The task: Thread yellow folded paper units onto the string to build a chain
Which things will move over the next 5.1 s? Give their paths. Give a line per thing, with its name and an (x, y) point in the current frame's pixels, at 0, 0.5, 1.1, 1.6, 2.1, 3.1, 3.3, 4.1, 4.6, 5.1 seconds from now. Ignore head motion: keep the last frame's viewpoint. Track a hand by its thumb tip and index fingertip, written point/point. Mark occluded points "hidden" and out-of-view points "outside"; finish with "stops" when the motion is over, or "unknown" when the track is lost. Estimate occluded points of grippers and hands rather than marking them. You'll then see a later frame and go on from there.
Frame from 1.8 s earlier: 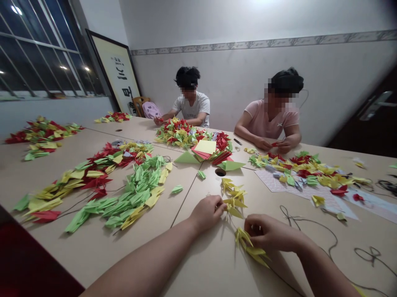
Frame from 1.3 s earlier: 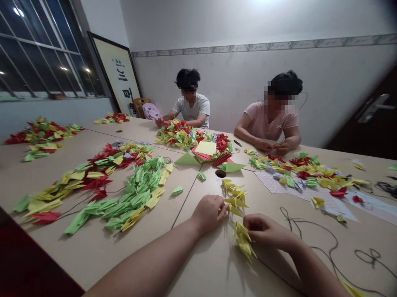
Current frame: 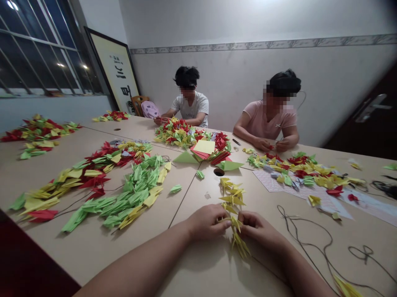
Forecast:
yellow paper crane chain on string: (234, 210) (233, 210) (234, 210) (233, 210) (233, 209) (232, 210) (233, 209) (231, 203) stops
left hand: (231, 224)/(225, 227) (230, 218)/(226, 224) (233, 221)/(227, 226) (231, 218)/(225, 225) (231, 216)/(226, 223) (226, 218)/(222, 221) (227, 219)/(222, 220) (222, 207)/(217, 208) (234, 248)/(231, 235) (228, 230)/(224, 233)
right hand: (235, 225)/(243, 230) (234, 224)/(240, 222) (234, 224)/(240, 221) (232, 221)/(237, 226) (232, 218)/(237, 225) (249, 246)/(252, 247) (254, 249)/(256, 249) (248, 236)/(253, 236) (239, 236)/(241, 237) (239, 236)/(237, 230)

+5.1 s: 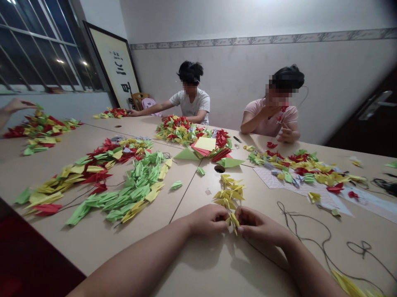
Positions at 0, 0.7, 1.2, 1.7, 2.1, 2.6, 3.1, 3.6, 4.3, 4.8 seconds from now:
left hand: (228, 225)/(224, 227) (229, 222)/(221, 225) (227, 217)/(222, 221) (233, 214)/(226, 220) (232, 212)/(225, 219) (233, 217)/(227, 220) (232, 217)/(228, 220) (232, 218)/(227, 221) (233, 220)/(232, 222) (231, 211)/(223, 220)
right hand: (238, 230)/(237, 224) (237, 225)/(237, 222) (232, 216)/(229, 218) (233, 214)/(236, 221) (234, 213)/(239, 220) (235, 210)/(238, 219) (233, 219)/(227, 215) (234, 218)/(229, 212) (233, 218)/(230, 217) (233, 215)/(229, 220)

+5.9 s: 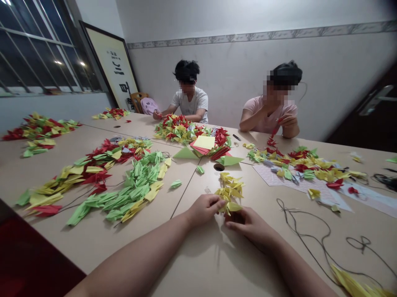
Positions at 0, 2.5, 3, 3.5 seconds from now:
yellow paper crane chain on string: (230, 194) (266, 221) (267, 214) (235, 207)
left hand: (226, 202)/(220, 212) (234, 198)/(236, 184) (221, 193)/(224, 187) (192, 189)/(192, 186)

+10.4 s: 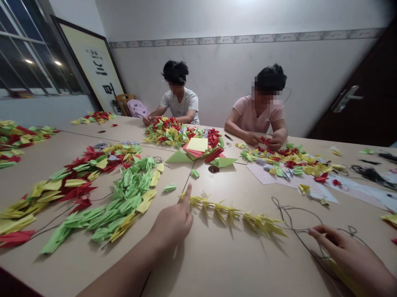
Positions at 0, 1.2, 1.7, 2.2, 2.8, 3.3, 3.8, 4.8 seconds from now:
left hand: (187, 212)/(188, 187) (220, 234)/(225, 203) (245, 245)/(249, 212) (265, 254)/(266, 218) (253, 266)/(264, 235) (190, 216)/(182, 188) (199, 224)/(191, 194) (225, 234)/(216, 202)

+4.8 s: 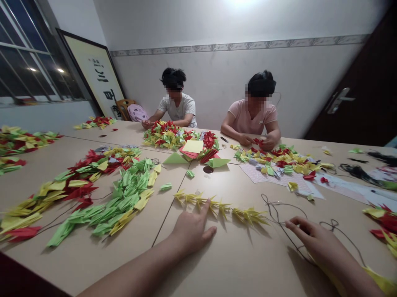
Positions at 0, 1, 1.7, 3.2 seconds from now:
left hand: (215, 228)/(208, 199) (251, 242)/(241, 207) (233, 220)/(227, 192) (181, 199)/(186, 197)
right hand: (284, 222)/(287, 229) (286, 219)/(288, 228) (294, 218)/(295, 228) (307, 213)/(310, 221)

